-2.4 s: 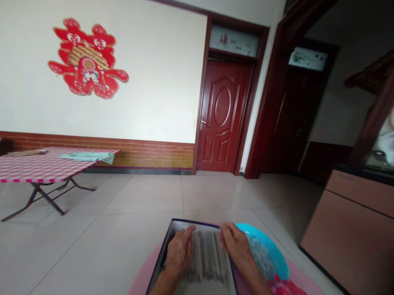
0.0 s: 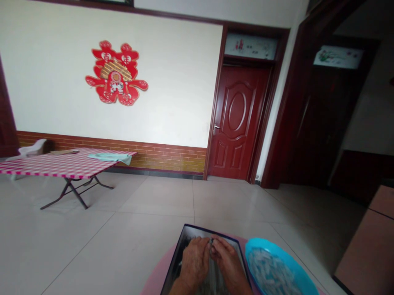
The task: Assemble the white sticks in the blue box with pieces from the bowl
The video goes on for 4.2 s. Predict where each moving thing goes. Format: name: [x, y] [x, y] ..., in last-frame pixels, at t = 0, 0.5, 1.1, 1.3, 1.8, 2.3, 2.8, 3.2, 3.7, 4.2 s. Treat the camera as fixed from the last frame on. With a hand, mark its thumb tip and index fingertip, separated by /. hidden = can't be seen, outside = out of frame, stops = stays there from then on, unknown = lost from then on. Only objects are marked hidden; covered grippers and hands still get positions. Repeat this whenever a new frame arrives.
left hand: [207, 245]/[210, 240] [208, 245]/[211, 244] [208, 245]/[211, 248] [206, 244]/[210, 244] [206, 246]/[210, 248] stops
right hand: [214, 241]/[212, 237] [214, 240]/[212, 242] [215, 238]/[211, 244] [215, 239]/[211, 238] [215, 238]/[211, 243] [216, 243]/[214, 251] [216, 241]/[212, 244] [217, 243]/[214, 250] stops

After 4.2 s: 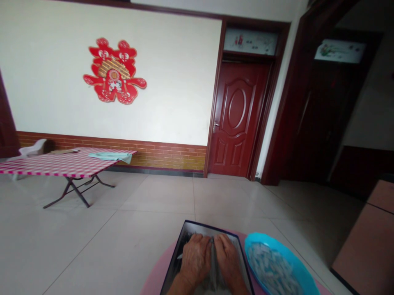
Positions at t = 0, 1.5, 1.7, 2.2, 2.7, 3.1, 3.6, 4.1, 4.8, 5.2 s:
translucent white pen barrel: [185, 253] [195, 230] [195, 233] [196, 227] hidden hidden hidden hidden hidden hidden
translucent white pen cap: hidden hidden hidden hidden hidden [262, 258] [225, 231] [215, 234] [214, 236] [213, 238]
left hand: [207, 243]/[211, 245] [199, 226]/[201, 233] [199, 227]/[199, 228] [199, 227]/[196, 221] [205, 244]/[211, 236] [206, 245]/[212, 239] [208, 242]/[213, 235] [211, 241]/[216, 234] [207, 242]/[212, 244] [208, 242]/[213, 239]
right hand: [217, 237]/[213, 244] [208, 236]/[204, 248] [202, 240]/[198, 257] [220, 225]/[216, 233] [273, 262]/[269, 262] [266, 265]/[261, 261] [225, 230]/[223, 227] [218, 232]/[216, 230] [217, 233]/[214, 228] [217, 235]/[212, 230]

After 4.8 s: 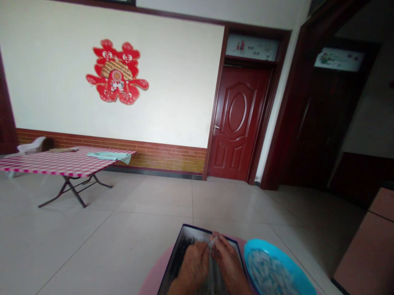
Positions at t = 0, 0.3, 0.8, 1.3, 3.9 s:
right hand: [216, 239]/[213, 233] [216, 240]/[211, 235] [215, 241]/[211, 236] [214, 241]/[211, 237] [212, 258]/[211, 247]

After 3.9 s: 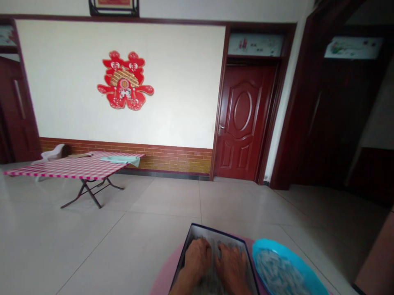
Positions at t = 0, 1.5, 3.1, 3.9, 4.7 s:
translucent white pen cap: hidden [218, 234] [194, 226] hidden hidden
left hand: [206, 247]/[208, 249] [214, 250]/[216, 235] [196, 226]/[197, 224] [208, 238]/[211, 238] [213, 246]/[217, 239]
right hand: [220, 255]/[219, 245] [218, 238]/[219, 228] [191, 270]/[184, 263] [245, 234]/[242, 234] [226, 235]/[223, 233]

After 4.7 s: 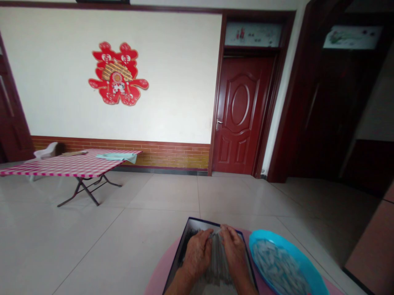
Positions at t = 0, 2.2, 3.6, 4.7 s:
left hand: [210, 239]/[215, 232] [194, 226]/[197, 221] [191, 223]/[193, 217] [192, 223]/[194, 218]

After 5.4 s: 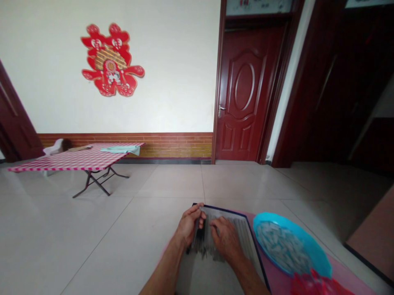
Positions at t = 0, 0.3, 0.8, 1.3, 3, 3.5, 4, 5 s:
translucent white pen barrel: [196, 229] [198, 232] [200, 236] [202, 236] hidden [203, 236] [212, 225] [213, 229]
left hand: [203, 210]/[204, 205] [205, 212]/[204, 202] [207, 214]/[206, 207] [206, 215]/[205, 207] [208, 215]/[207, 210] [211, 217]/[212, 213] [212, 216]/[214, 213] [212, 223]/[217, 220]
right hand: [213, 226]/[209, 228] [214, 226]/[209, 228] [213, 228]/[208, 230] [211, 232]/[206, 233] outside [272, 244]/[270, 245] [219, 212]/[216, 213] [215, 215]/[213, 214]

